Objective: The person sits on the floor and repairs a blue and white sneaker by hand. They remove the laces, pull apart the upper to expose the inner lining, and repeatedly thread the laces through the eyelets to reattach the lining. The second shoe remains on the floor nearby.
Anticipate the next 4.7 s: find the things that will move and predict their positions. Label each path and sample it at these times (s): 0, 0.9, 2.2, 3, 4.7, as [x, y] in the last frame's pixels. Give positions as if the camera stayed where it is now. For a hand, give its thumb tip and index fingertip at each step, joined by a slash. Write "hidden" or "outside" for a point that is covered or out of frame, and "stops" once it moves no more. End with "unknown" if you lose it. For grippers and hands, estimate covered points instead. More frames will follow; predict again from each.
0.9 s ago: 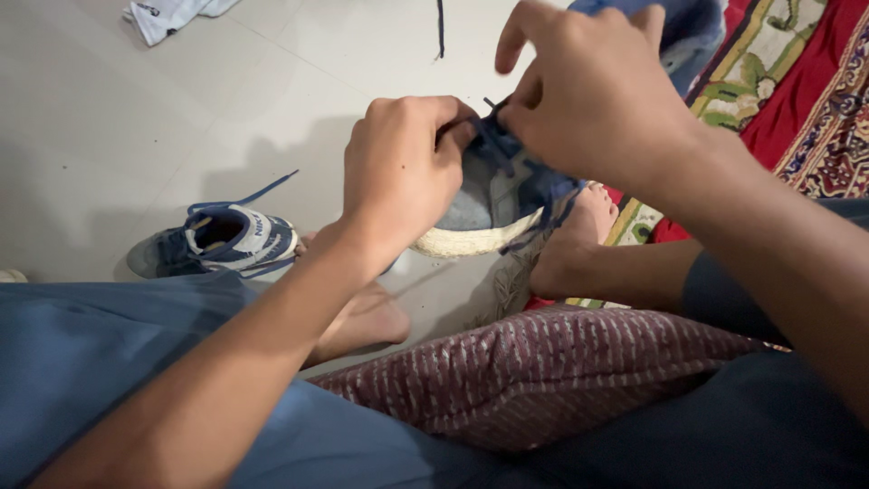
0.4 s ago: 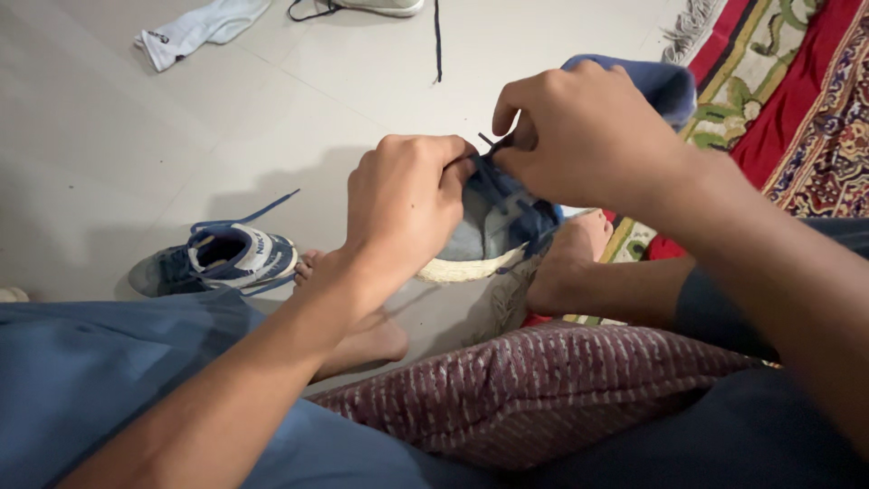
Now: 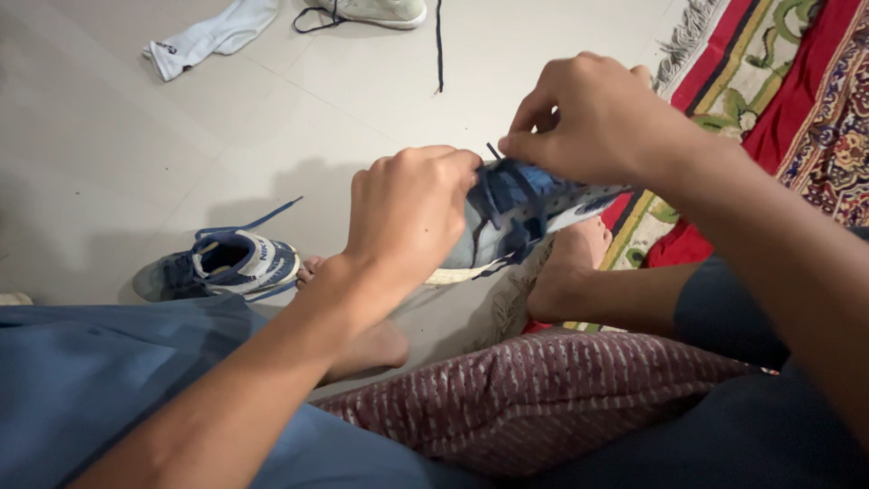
blue and white high-top sneaker: [523, 206] [491, 245] [489, 217] [503, 218] [528, 221]
blue shoelace: [500, 177] [519, 167] [486, 163] [484, 187] [497, 177]
left hand: [463, 180]/[475, 177] [423, 200]/[448, 206] [419, 171]/[445, 167] [434, 172]/[460, 164] [455, 183]/[467, 164]
right hand: [517, 145]/[525, 130] [689, 26]/[693, 24] [583, 105]/[576, 99] [518, 145]/[516, 141] [533, 102]/[526, 130]

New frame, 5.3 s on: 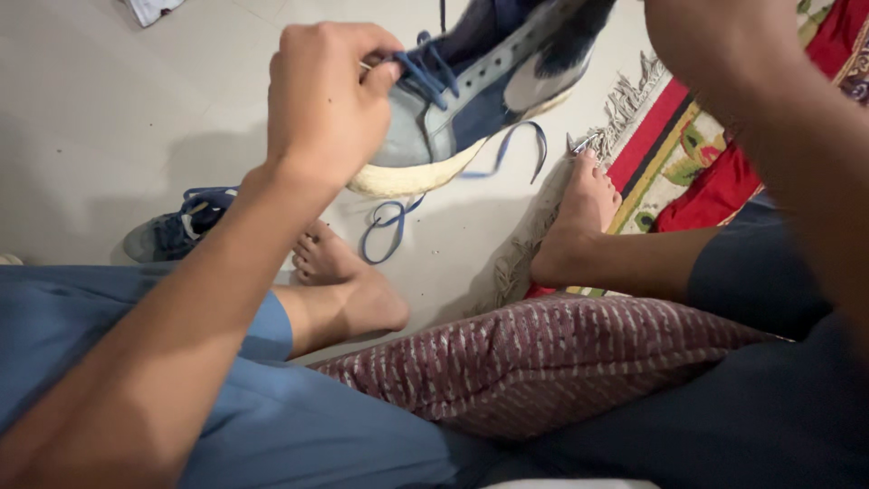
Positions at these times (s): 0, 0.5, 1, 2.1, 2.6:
blue and white high-top sneaker: [478, 82] [500, 105] [535, 105] [533, 114] [531, 137]
blue shoelace: [428, 71] [469, 92] [497, 106] [493, 134] [494, 157]
left hand: [397, 68]/[402, 55] [445, 100]/[449, 90] [493, 127]/[477, 118] [444, 89]/[450, 27] [452, 133]/[452, 123]
right hand: [652, 13]/[668, 17] [514, 44]/[566, 39] [561, 28]/[553, 33] [575, 17]/[540, 42] [554, 47]/[499, 38]

